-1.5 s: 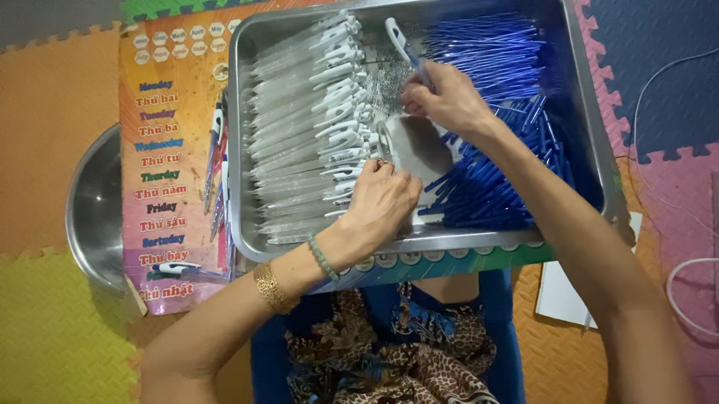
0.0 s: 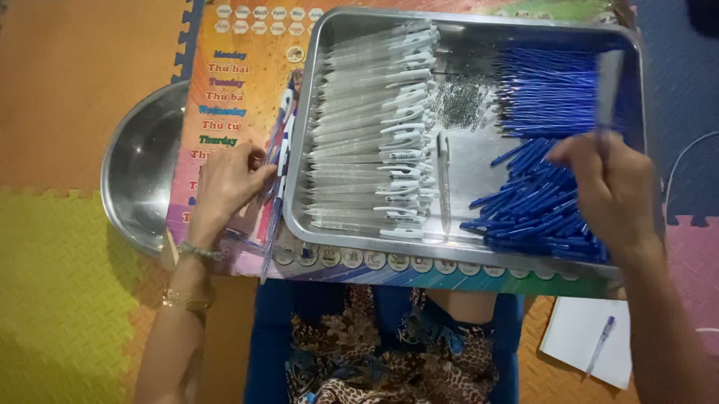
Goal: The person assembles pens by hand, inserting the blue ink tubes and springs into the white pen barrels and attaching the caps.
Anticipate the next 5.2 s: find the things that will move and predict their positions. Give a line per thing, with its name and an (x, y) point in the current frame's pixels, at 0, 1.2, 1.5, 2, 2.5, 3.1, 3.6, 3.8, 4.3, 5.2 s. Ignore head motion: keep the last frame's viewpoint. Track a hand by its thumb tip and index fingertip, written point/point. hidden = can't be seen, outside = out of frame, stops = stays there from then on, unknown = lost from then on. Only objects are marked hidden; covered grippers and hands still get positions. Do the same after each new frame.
assembled blue pen with white clip: (604, 129) (579, 260) (537, 252) (535, 257) (542, 299) (510, 345) (566, 257) (564, 255) (610, 233) (701, 207)
clear pen barrel with white clip: (279, 180) (387, 237) (415, 255) (424, 257) (428, 265) (434, 269) (447, 285) (451, 283) (472, 286) (490, 287)
blue plastic plunger tube: hidden hidden hidden hidden hidden hidden hidden hidden (536, 247) (600, 230)
left hand: (272, 168)/(263, 158) (386, 237)/(402, 200) (416, 253)/(430, 220) (431, 261)/(444, 229) (437, 273)/(443, 232) (441, 267)/(449, 236) (448, 288)/(469, 255) (449, 285)/(473, 255) (471, 290)/(496, 255) (506, 293)/(526, 271)
right hand: (577, 137)/(554, 157) (497, 255)/(501, 248) (460, 244)/(467, 241) (458, 246)/(464, 243) (452, 260)/(464, 259) (439, 277)/(454, 278) (505, 245)/(481, 240) (513, 243)/(487, 249) (554, 224)/(502, 254) (646, 201)/(620, 206)

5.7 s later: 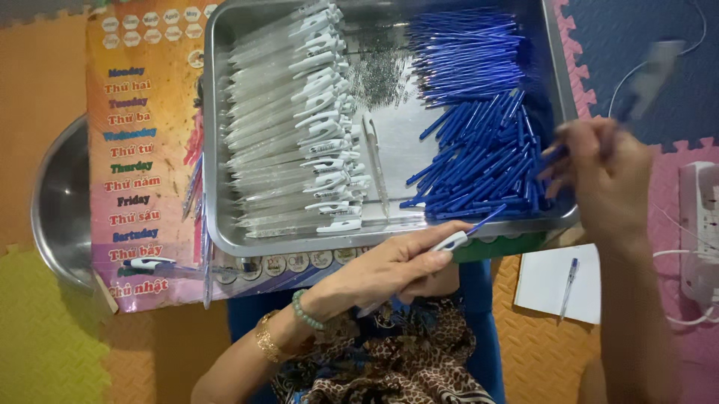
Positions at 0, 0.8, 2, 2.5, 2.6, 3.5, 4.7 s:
assembled blue pen with white clip: (621, 116) (555, 119) (472, 46) (469, 52) (468, 53) (481, 30) (436, 94)
clear pen barrel with white clip: (418, 260) (404, 244) (405, 97) (409, 80) (410, 78) (376, 68) (403, 100)
thin blue ink refill: (485, 221) (479, 174) (465, 67) hidden hidden hidden hidden
left hand: (448, 255)/(478, 227) (433, 226)/(457, 188) (416, 88)/(419, 96) (432, 64)/(426, 66) (433, 57)/(425, 62) (403, 72)/(387, 66) (418, 112)/(392, 95)
right hand: (573, 122)/(558, 137) (510, 142)/(496, 162) (462, 73)/(456, 65) (462, 67)/(473, 72) (463, 72)/(470, 66) (474, 49)/(488, 46) (410, 91)/(413, 101)

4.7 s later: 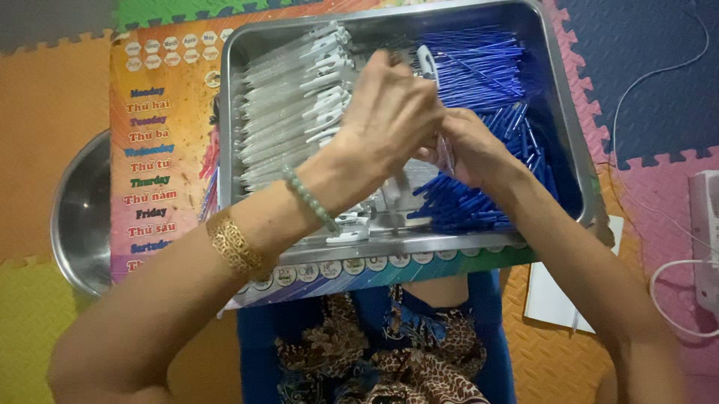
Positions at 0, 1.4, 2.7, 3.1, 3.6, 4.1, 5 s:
assembled blue pen with white clip: (438, 112) (410, 72) (411, 116) (373, 147) (422, 152) (476, 152) (448, 236)
clear pen barrel with white clip: (407, 118) (380, 182) (372, 181) stops
clear pen barrel with white clip: hidden hidden (216, 212) (216, 212) (216, 212) (217, 228) (322, 263)
left hand: (421, 129)/(396, 114) (398, 160)/(395, 170) (365, 165)/(370, 150) (217, 194)/(213, 181) (242, 199)/(229, 185) (213, 198)/(225, 200) (319, 222)/(334, 200)
right hand: (413, 110)/(416, 119) (400, 96)/(392, 95) (397, 140)/(392, 131) (367, 176)/(360, 164) (409, 180)/(396, 176) (456, 173)/(436, 185) (383, 251)/(394, 240)

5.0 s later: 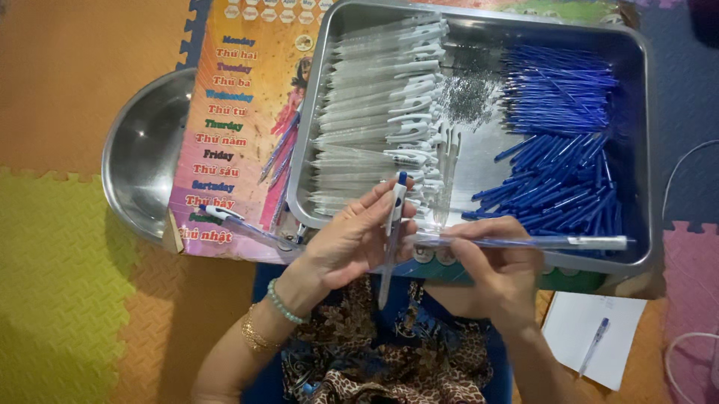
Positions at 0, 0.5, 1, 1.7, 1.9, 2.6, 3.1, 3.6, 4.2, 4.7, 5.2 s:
assembled blue pen with white clip: (522, 241) (522, 249) (529, 254) (580, 322) (537, 253) (530, 253) (600, 210) (575, 204) (526, 207) (618, 185) (685, 125)
clear pen barrel with white clip: (392, 238) (412, 248) (416, 247) (428, 250) (438, 270) (446, 272) (435, 277) (438, 257) (481, 210) (436, 213) (434, 204)
blue plastic plunger tube: hidden hidden hidden hidden hidden (485, 248) (550, 212) hidden hidden hidden hidden
thin blue ink refill: hidden hidden hidden hidden hidden hidden hidden hidden hidden (517, 202) (576, 127)
left hand: (391, 199)/(407, 182) (416, 217)/(430, 198) (422, 228)/(431, 205) (439, 239)/(453, 213) (448, 259)/(466, 235) (455, 266)/(480, 240) (452, 268)/(476, 249) (457, 257)/(463, 237) (486, 210)/(474, 221) (456, 222)/(487, 201) (461, 203)/(481, 189)
right hand: (449, 242)/(464, 233) (441, 235)/(453, 233) (446, 238)/(459, 238) (534, 265)/(514, 275) (488, 244)/(470, 225) (499, 239)/(485, 240) (567, 191)/(558, 220) (544, 197)/(530, 209) (500, 201)/(500, 219) (551, 191)/(540, 206) (627, 116)/(616, 127)

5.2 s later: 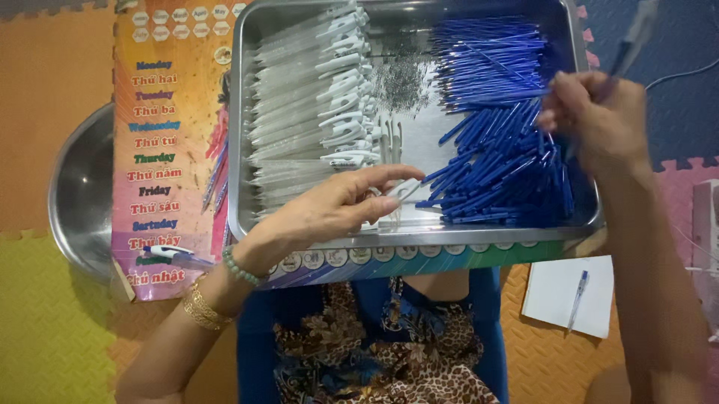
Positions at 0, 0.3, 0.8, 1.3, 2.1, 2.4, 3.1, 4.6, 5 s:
assembled blue pen with white clip: (612, 79) (584, 54) (565, 74) (566, 47) (535, 125) (504, 148) (476, 167) (374, 159) (401, 170)
clear pen barrel with white clip: (368, 209) (366, 201) (407, 124) (399, 84) (311, 89) (287, 128) (297, 171) (299, 187) (299, 187)
clear pen with white clip: (215, 177) (215, 177) (215, 177) (215, 177) hidden hidden hidden (221, 166) (201, 189)
thin blue ink refill: (511, 97) (501, 71) (486, 110) (494, 65) hidden hidden hidden hidden hidden
left hand: (398, 202)/(423, 180) (399, 201)/(418, 171) (439, 122)/(432, 127) (429, 79)/(414, 88) (354, 100)/(344, 61) (296, 105)/(259, 86) (273, 150)/(265, 145) (218, 205)/(213, 200) (184, 234)/(190, 217)
right hand: (557, 78)/(549, 91) (539, 49)/(533, 64) (515, 87)/(512, 103) (529, 51)/(523, 52) (499, 129)/(489, 133) (468, 154)/(460, 159) (448, 175)/(441, 177) (362, 170)/(362, 156) (383, 178)/(387, 167)

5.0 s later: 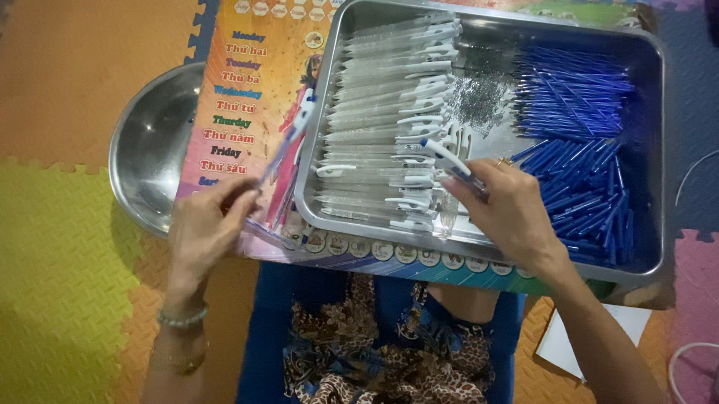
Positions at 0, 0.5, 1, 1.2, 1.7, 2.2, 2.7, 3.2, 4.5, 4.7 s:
assembled blue pen with white clip: (470, 177) (494, 179) (585, 212) (584, 235) (556, 262) (556, 271) (542, 331) (534, 225) (595, 177) (639, 205)
clear pen with white clip: (279, 155) (439, 205) (443, 246) (442, 249) (440, 258) (443, 262) (444, 268) (446, 295) (436, 302) (439, 284)
left hand: (250, 194)/(257, 180) (399, 253)/(409, 230) (449, 253)/(463, 221) (442, 254)/(457, 231) (450, 263)/(463, 234) (455, 269)/(464, 239) (450, 264)/(465, 238) (457, 297)/(483, 254) (449, 296)/(470, 244) (450, 289)/(471, 270)
right hand: (450, 182)/(455, 172) (449, 202)/(445, 186) (580, 210)/(511, 216) (610, 227)/(521, 231) (472, 249)/(489, 246) (472, 252)/(488, 250) (463, 286)/(483, 274) (496, 238)/(476, 230) (578, 190)/(587, 189) (593, 205)/(593, 217)

